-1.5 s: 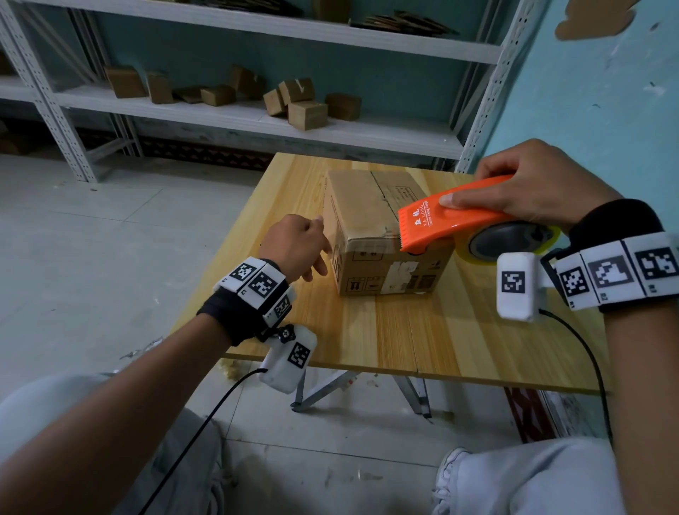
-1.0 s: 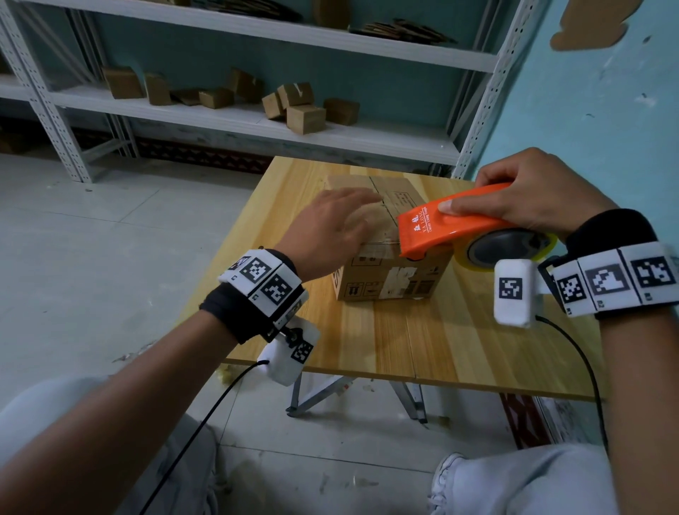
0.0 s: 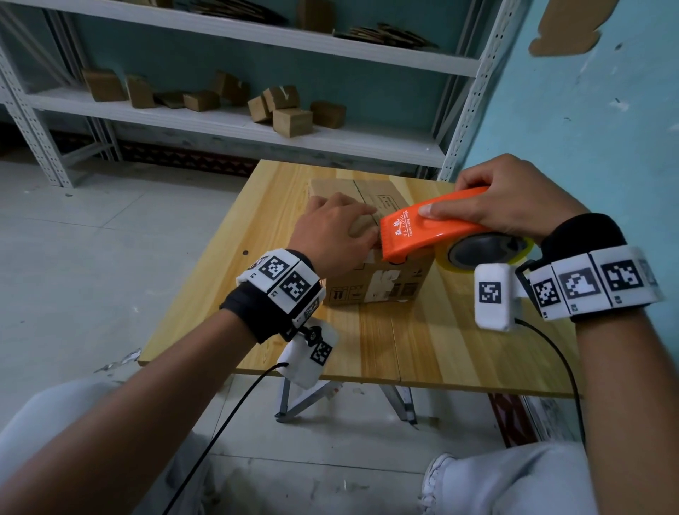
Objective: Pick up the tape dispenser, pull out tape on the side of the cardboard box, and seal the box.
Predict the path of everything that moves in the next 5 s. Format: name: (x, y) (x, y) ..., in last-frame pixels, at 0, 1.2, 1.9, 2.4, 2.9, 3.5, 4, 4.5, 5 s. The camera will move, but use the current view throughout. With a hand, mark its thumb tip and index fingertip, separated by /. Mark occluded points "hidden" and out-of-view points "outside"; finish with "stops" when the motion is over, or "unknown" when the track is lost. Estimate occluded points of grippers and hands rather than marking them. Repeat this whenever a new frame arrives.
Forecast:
orange tape dispenser: (454, 229) (424, 229) (424, 231) (421, 230) (423, 231) (425, 231) (430, 233) (451, 241) (462, 245)
brown printed cardboard box: (368, 242) (348, 242) stops
left hand: (378, 223)/(377, 200) (317, 191)/(338, 181) (347, 225)/(355, 200) (349, 232)/(358, 200) (347, 228)/(358, 204) (348, 231)/(358, 207) (351, 232)/(362, 211) (347, 229)/(357, 206) (352, 226)/(359, 207)
right hand: (418, 209)/(449, 212) (399, 198)/(404, 199) (397, 195)/(405, 202) (384, 202)/(417, 215) (385, 208)/(419, 214) (389, 208)/(420, 216) (397, 208)/(426, 217) (423, 211)/(450, 225) (437, 215)/(461, 228)

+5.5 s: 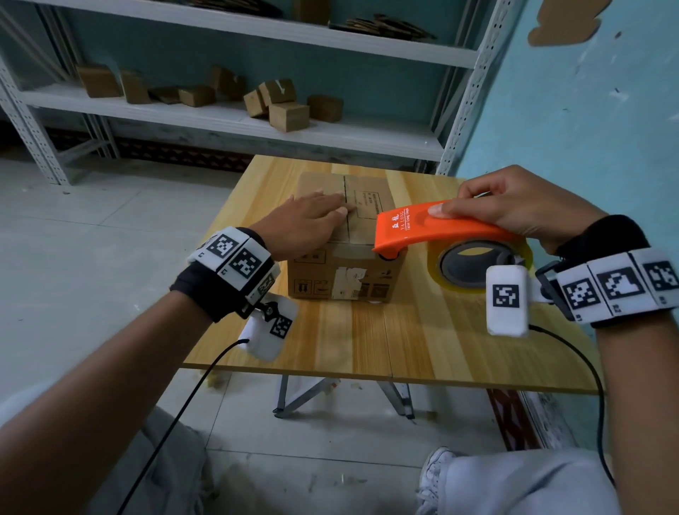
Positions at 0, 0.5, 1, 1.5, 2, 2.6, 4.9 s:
orange tape dispenser: (453, 239) (432, 244) (433, 243) (432, 244) (432, 244) (432, 245) (467, 258)
left hand: (345, 207)/(355, 203) (353, 242)/(344, 222) (357, 240)/(362, 200) (365, 251)/(366, 211) (366, 261)/(374, 214) (370, 256)/(372, 213) (371, 240)/(369, 214)
right hand: (428, 203)/(447, 221) (404, 206)/(427, 225) (405, 209)/(428, 225) (405, 208)/(431, 227) (404, 209)/(432, 229) (405, 208)/(428, 227) (445, 221)/(466, 242)

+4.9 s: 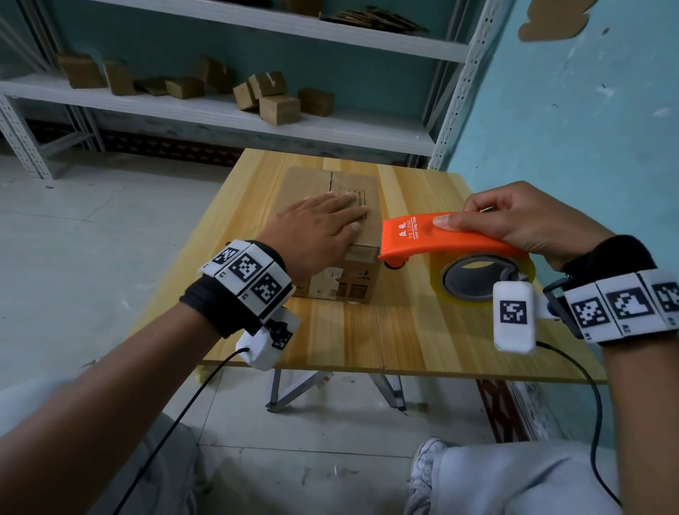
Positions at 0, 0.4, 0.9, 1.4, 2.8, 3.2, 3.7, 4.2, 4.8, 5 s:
orange tape dispenser: (457, 251) (461, 251) (460, 251) (459, 253) (421, 250) stops
brown printed cardboard box: (324, 235) (326, 234) (326, 234) (325, 234) (298, 232) stops
left hand: (362, 233)/(360, 208) (362, 219)/(368, 206) (376, 239)/(375, 210) (381, 235)/(379, 208) (348, 243)/(349, 223) (346, 245)/(355, 213) (348, 240)/(354, 211) (331, 214)/(338, 200) (311, 205)/(316, 184) (310, 207)/(317, 185)
right hand: (435, 214)/(456, 236) (439, 215)/(457, 235) (438, 215)/(454, 235) (438, 217)/(453, 236) (399, 212)/(417, 232) stops

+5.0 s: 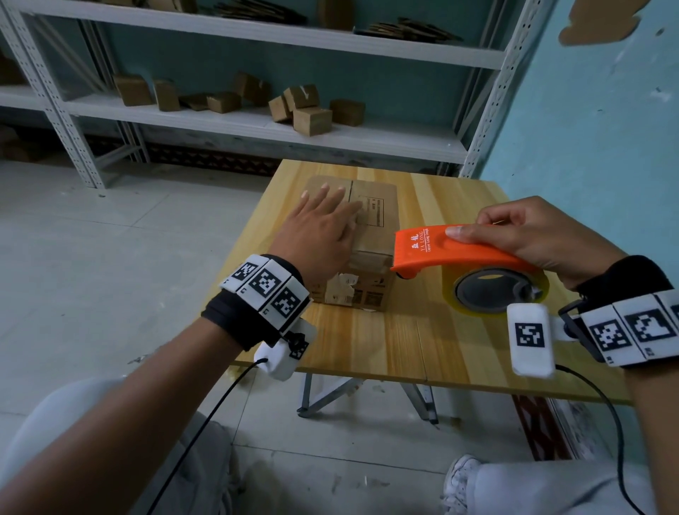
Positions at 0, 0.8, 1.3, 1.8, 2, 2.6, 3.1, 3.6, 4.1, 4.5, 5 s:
orange tape dispenser: (470, 261) (472, 263) (470, 264) (461, 266) (461, 267) (478, 270) (486, 274) (489, 275) (495, 276) (488, 279) (480, 282)
brown printed cardboard box: (344, 242) (342, 240) (341, 241) (331, 241) stops
left hand: (356, 218)/(361, 196) (398, 227)/(401, 211) (395, 238)/(400, 214) (383, 236)/(390, 213) (382, 237)/(389, 214) (382, 238)/(389, 213) (382, 237)/(389, 214) (381, 237)/(389, 214) (380, 237)/(389, 214) (385, 232)/(392, 217) (403, 240)/(383, 228)
right hand: (451, 227)/(465, 246) (451, 226)/(465, 246) (450, 227)/(462, 244) (442, 231)/(460, 249) (446, 232)/(458, 248) (462, 237)/(472, 253) (467, 240)/(480, 256) (474, 241)/(482, 259) (479, 242)/(488, 260) (469, 247)/(479, 262) (456, 251)/(472, 270)

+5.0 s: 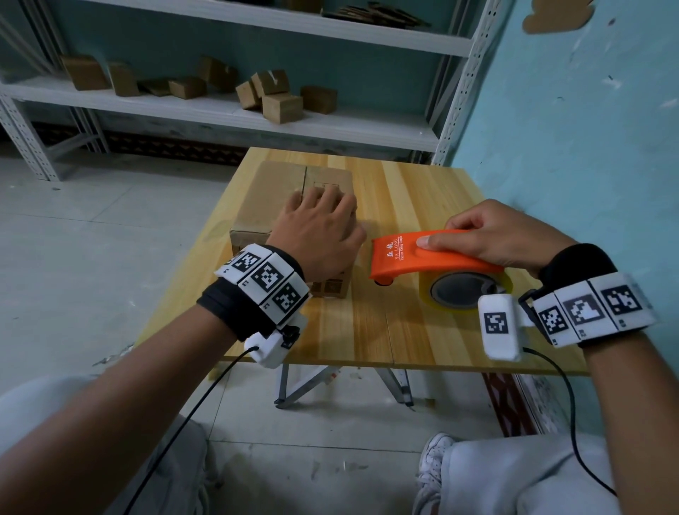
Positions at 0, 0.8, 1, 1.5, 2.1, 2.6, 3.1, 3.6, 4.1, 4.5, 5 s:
orange tape dispenser: (441, 264) (442, 242) (442, 233) (429, 225) (425, 225) (417, 226) (416, 228) (432, 234) (417, 224) (414, 223) (411, 224)
left hand: (367, 225)/(349, 214) (355, 225)/(356, 202) stops
right hand: (417, 235)/(435, 253) (392, 227)/(435, 237) (390, 222)/(434, 227) (383, 226)/(424, 213) (378, 225)/(427, 207) (373, 225)/(422, 203) (377, 227)/(426, 210) (380, 226)/(424, 223) (369, 226)/(410, 208) (368, 224)/(408, 203) (367, 223)/(407, 201)

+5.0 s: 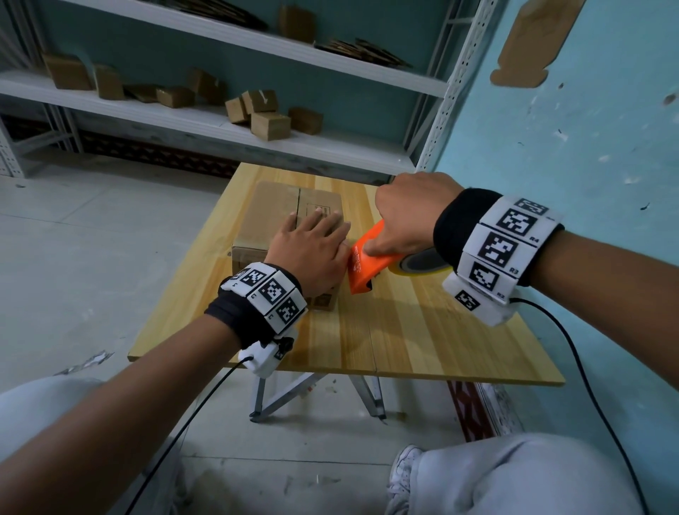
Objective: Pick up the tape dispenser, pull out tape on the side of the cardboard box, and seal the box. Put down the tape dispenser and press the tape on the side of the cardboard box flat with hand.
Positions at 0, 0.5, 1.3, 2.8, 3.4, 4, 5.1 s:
orange tape dispenser: (398, 248) (410, 250) (443, 250) (436, 257) (454, 263) (426, 252) (416, 251)
brown printed cardboard box: (289, 244) (288, 246) (288, 246) (289, 247) (286, 245) (292, 243) (325, 243)
left hand: (351, 246)/(347, 225) (347, 244)/(347, 221) (348, 244)/(347, 221) (347, 242)/(349, 219) (343, 243)/(346, 220) (348, 246)/(337, 229) (376, 223)/(378, 214)
right hand: (360, 245)/(395, 229) (369, 248)/(407, 238) (399, 235)/(445, 245) (389, 249)/(433, 252) (433, 254)/(469, 248) (426, 237)/(433, 252) (406, 218)/(417, 214)

